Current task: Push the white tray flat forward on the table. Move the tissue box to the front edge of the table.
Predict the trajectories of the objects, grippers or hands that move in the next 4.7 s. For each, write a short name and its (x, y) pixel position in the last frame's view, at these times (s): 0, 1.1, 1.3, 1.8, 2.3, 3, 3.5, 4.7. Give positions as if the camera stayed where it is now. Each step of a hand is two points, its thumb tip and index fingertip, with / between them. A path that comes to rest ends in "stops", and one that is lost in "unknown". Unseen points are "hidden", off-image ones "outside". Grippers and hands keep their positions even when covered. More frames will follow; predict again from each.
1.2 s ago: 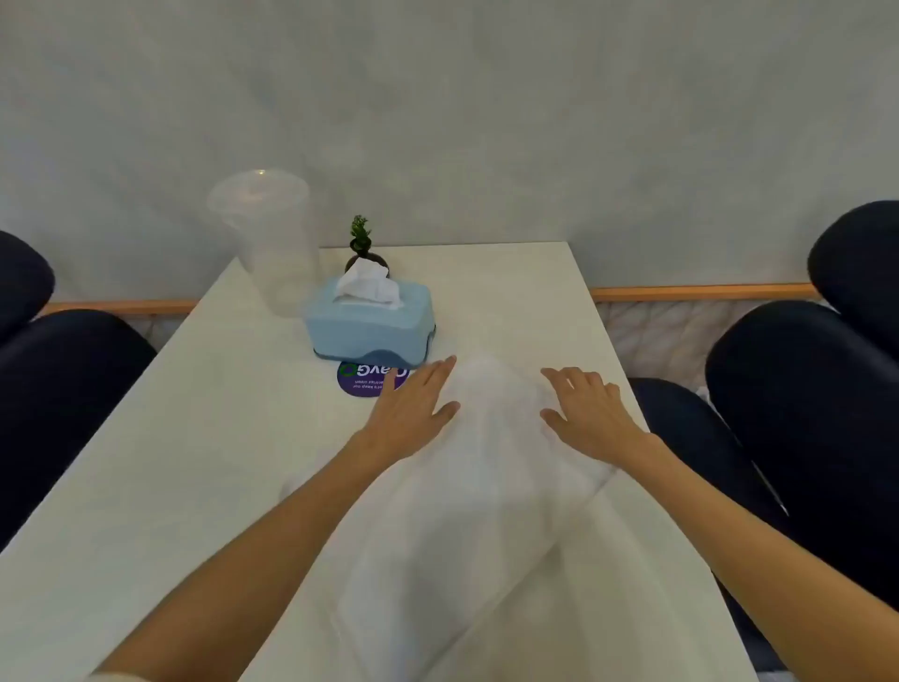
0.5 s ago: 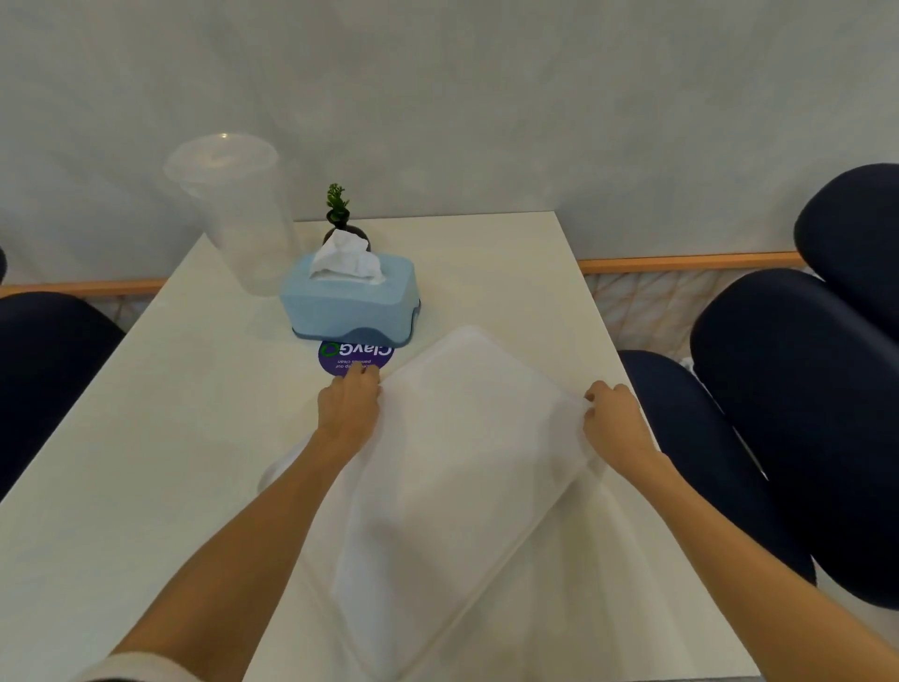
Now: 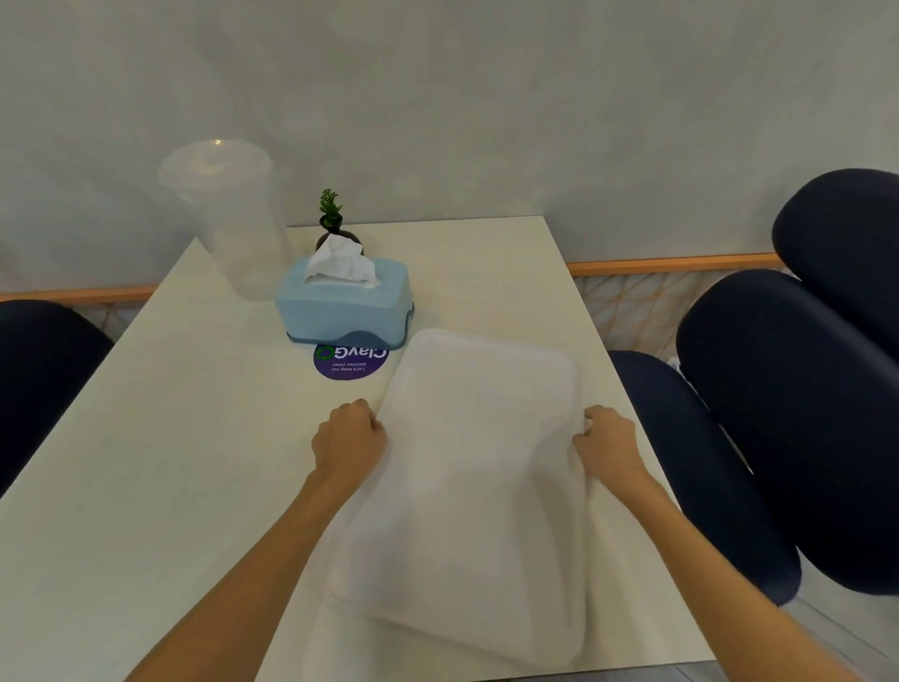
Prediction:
white plastic tray: (475, 475) (513, 463) (510, 463) (541, 470) stops
light blue tissue box: (344, 300) (344, 300) (344, 300) (344, 300) (345, 301) (423, 269) (489, 247) (495, 221)
left hand: (371, 419)/(365, 423) (429, 452)/(421, 454) (429, 450)/(418, 449) (324, 345)/(314, 341) (286, 278)/(288, 297) (369, 257)/(369, 275) (451, 231)/(446, 251) (453, 205)/(434, 227)
right hand: (586, 434)/(583, 424) (628, 408)/(624, 405) (628, 400)/(625, 392) (467, 325)/(468, 315) (391, 284)/(395, 305) (469, 247)/(468, 259) (532, 226)/(528, 238) (540, 199)/(545, 212)

